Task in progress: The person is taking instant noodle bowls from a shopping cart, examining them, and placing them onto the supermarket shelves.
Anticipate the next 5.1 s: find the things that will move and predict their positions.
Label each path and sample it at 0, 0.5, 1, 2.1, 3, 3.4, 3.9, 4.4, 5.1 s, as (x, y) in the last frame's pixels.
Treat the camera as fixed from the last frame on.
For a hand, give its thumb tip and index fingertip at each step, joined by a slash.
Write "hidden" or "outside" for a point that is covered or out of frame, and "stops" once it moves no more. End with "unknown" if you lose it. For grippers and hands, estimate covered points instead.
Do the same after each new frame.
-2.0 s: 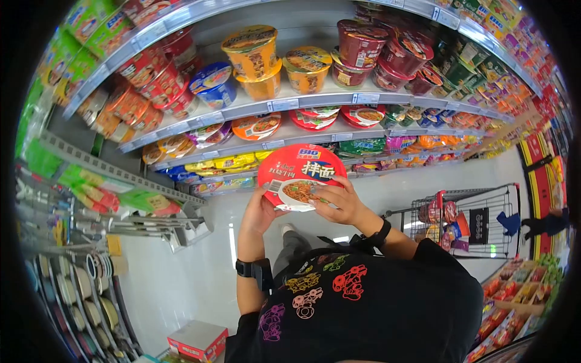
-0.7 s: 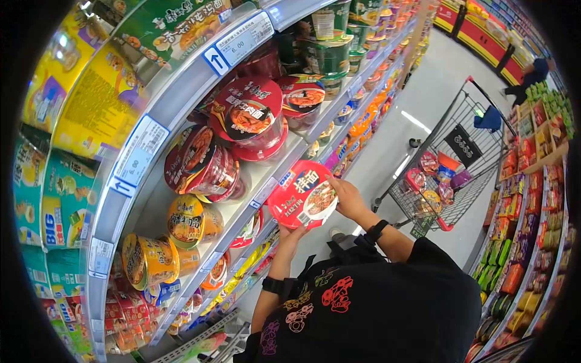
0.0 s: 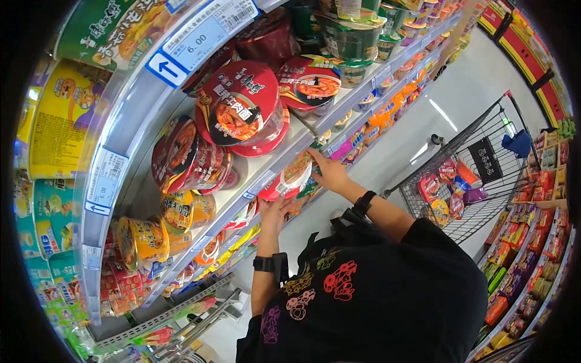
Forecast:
red-lidded wide instant noodle bowl: (287, 176) (282, 173) (279, 166) stops
left hand: (282, 196)/(271, 185) (270, 194)/(270, 188) (279, 209)/(276, 200) (372, 275)/(376, 273) (486, 240)/(490, 240) (487, 195)/(488, 196) (473, 187)/(473, 188) (462, 162)/(460, 165) (470, 162)/(462, 156)
right hand: (314, 173)/(310, 148) (303, 170)/(302, 147) (323, 189)/(319, 177) (410, 313)/(407, 311) (475, 282)/(474, 281) (509, 221)/(509, 216) (489, 176)/(488, 180) (477, 166)/(475, 175) (476, 170)/(474, 170)

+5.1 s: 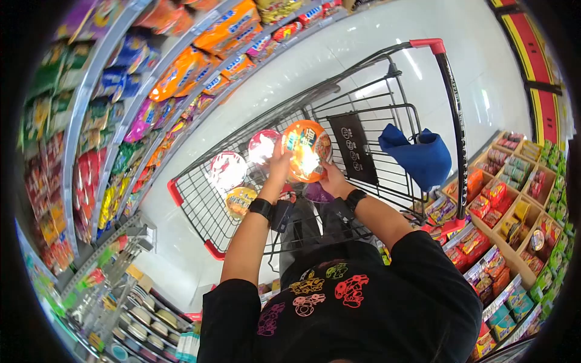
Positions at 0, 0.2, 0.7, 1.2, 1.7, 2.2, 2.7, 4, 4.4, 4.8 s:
orange wide instant noodle bowl: (306, 151) (298, 164) (198, 241) (156, 319) (176, 314) (184, 329) (187, 357) (196, 339) (158, 324) (134, 312)
left hand: (290, 153)/(283, 139) (274, 187)/(266, 167) (195, 324)/(167, 313) outside/(157, 362) outside outside outside outside outside/(156, 359) (148, 347)/(141, 340)
right hand: (323, 160)/(319, 158) (315, 178)/(311, 173) (215, 304)/(201, 284) outside outside outside outside outside/(187, 360) (152, 349)/(146, 342) (139, 344)/(133, 334)

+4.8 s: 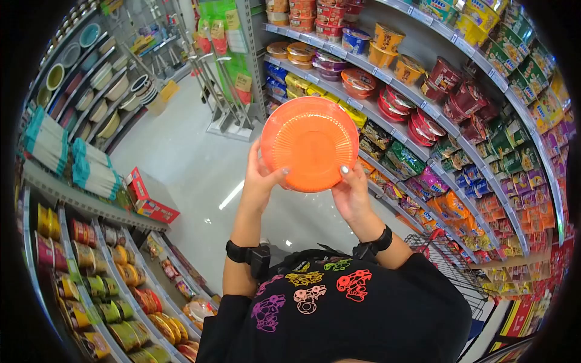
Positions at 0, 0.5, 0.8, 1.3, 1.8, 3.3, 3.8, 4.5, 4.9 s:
orange wide instant noodle bowl: (310, 144) (238, 126) (234, 122) (283, 100) (344, 88) (362, 86) (358, 83) (358, 78) (359, 78)
left hand: (289, 170)/(268, 139) (205, 125)/(200, 95) (198, 119)/(198, 91) (249, 101)/(250, 75) (315, 64)/(331, 72) (351, 69)/(352, 79) (349, 68)/(350, 75) (347, 62)/(349, 67) (349, 76)/(351, 80)
right hand: (344, 167)/(341, 149) (248, 161)/(265, 132) (231, 154)/(261, 125) (279, 117)/(309, 98) (348, 102)/(347, 93) (373, 85)/(373, 87) (367, 77)/(369, 83) (362, 72)/(367, 79) (364, 82)/(369, 86)

